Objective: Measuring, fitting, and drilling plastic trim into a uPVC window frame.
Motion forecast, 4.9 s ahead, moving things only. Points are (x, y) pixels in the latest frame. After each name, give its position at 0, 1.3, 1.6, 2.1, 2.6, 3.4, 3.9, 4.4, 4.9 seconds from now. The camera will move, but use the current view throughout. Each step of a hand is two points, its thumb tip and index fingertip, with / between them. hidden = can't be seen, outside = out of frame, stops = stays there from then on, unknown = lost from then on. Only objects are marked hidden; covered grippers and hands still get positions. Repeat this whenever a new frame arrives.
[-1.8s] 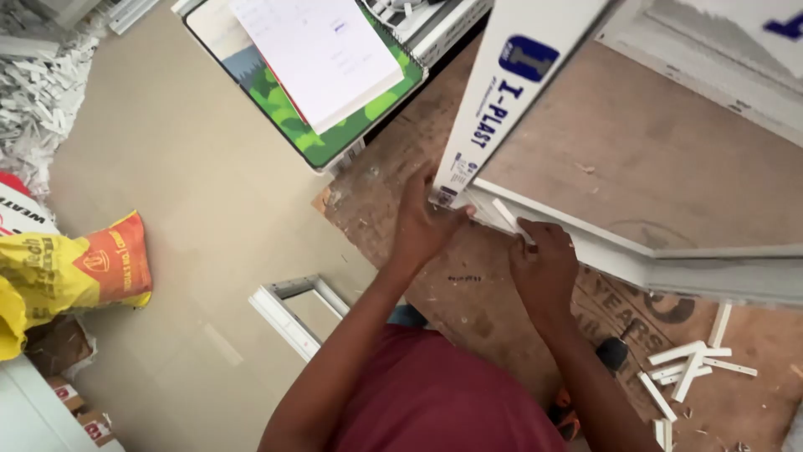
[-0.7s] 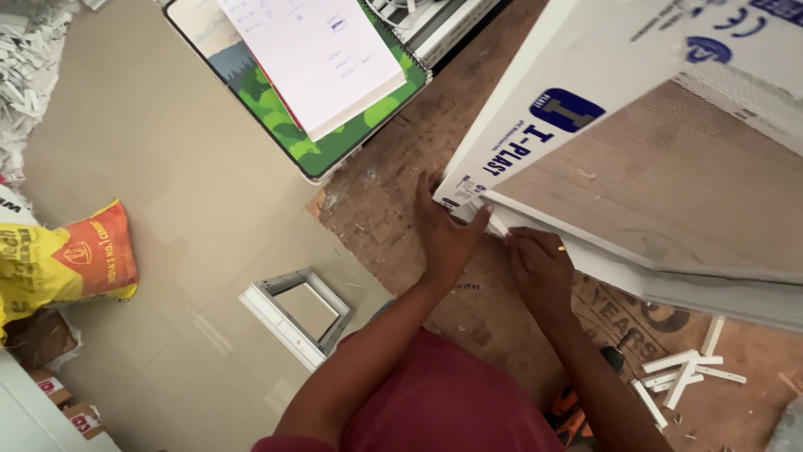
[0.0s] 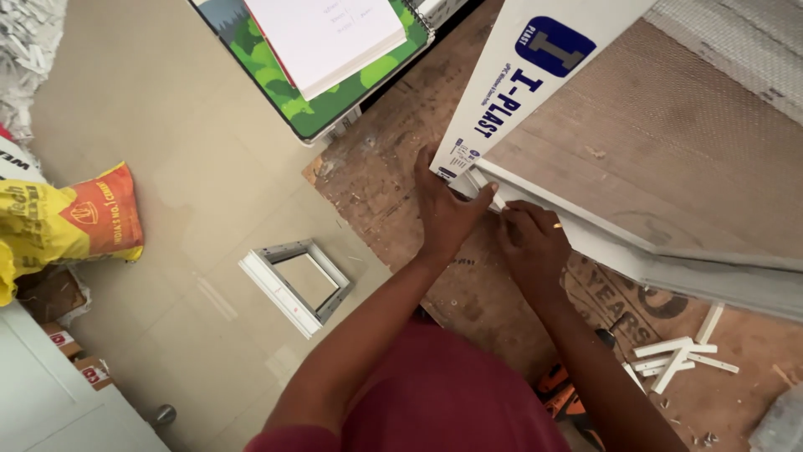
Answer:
short white plastic trim piece: (709, 324) (734, 316) (701, 330) (565, 243) (509, 198) (506, 198) (507, 200) (511, 200) (515, 200)
right hand: (504, 220)/(507, 213) (710, 316)/(733, 310) (709, 332)/(720, 325) (561, 246)/(573, 253) (513, 215)/(521, 210) (513, 220)/(511, 200) (514, 225)/(522, 201) (619, 317)/(630, 300) (708, 385)/(714, 380)

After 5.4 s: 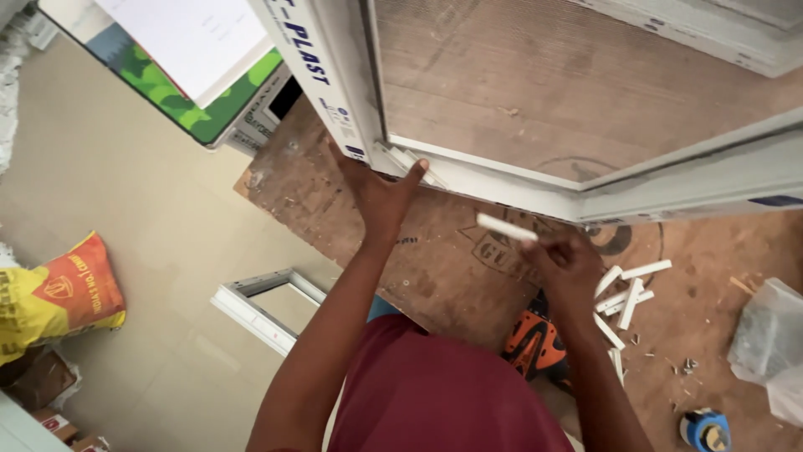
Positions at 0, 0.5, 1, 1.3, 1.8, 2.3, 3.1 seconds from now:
short white plastic trim piece: (506, 227) (442, 174) (432, 171) (438, 177) (437, 174) (436, 173) (441, 178)
right hand: (530, 247)/(542, 245) (466, 180)/(466, 182) (449, 181)/(454, 182) (453, 195)/(453, 179) (464, 193)/(460, 181) (463, 192)/(457, 180) (705, 378)/(725, 374)

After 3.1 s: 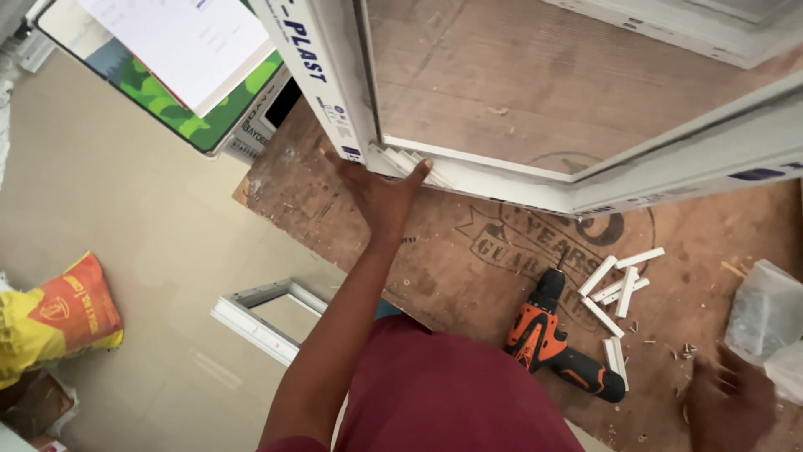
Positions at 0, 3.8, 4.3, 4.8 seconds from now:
short white plastic trim piece: (435, 176) (429, 160) stops
blue tape measure: hidden outside outside (722, 272)
left hand: (430, 165)/(329, 149) outside outside (303, 135)/(297, 121)

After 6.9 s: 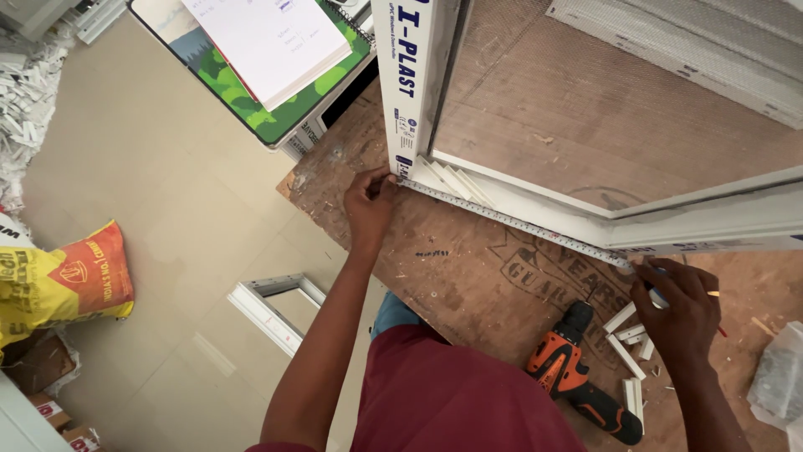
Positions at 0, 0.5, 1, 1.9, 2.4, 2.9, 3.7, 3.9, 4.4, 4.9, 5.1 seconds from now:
blue tape measure: (657, 293) (623, 309) (568, 284) (567, 275) stops
left hand: (392, 177)/(388, 168) (349, 197)/(343, 187) (416, 196)/(366, 169) (466, 184)/(385, 156) (470, 183)/(385, 157) (469, 184)/(385, 160) (469, 181)/(384, 156) (468, 179)/(384, 155) (463, 181)/(393, 151) stops
right hand: (639, 280)/(642, 272) (598, 303)/(609, 285) (543, 285)/(553, 263) (490, 218)/(493, 199) (488, 213)/(484, 199) (509, 221)/(499, 206) (488, 225)/(489, 205) (480, 210)/(482, 198) stops

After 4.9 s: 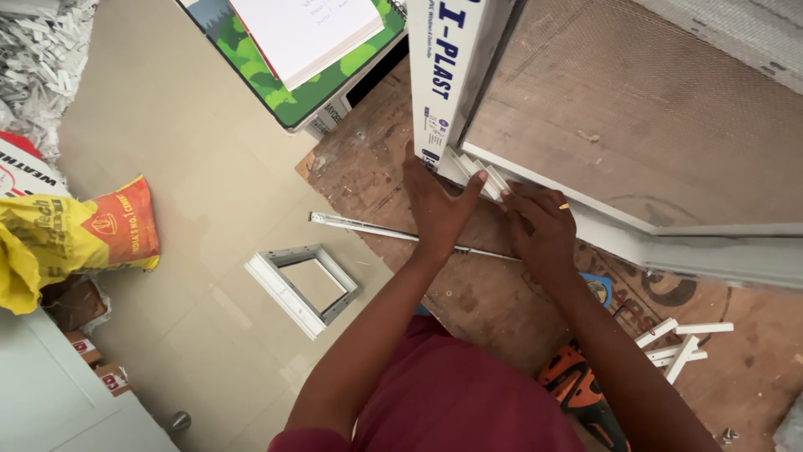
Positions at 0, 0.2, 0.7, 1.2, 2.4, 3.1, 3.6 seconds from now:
short white plastic trim piece: (498, 182) (498, 182) (500, 179) (502, 180) (511, 187) stops
left hand: (484, 174)/(413, 139) (483, 174)/(410, 141) (485, 173)/(412, 140) (457, 169)/(430, 143) (488, 173)/(423, 138) (487, 175)/(425, 139) (500, 176)/(418, 144)
right hand: (511, 210)/(506, 194) (509, 209)/(506, 195) (510, 208)/(507, 192) (506, 203)/(509, 189) (535, 213)/(533, 195) (535, 216)/(525, 203) (532, 218)/(523, 204)

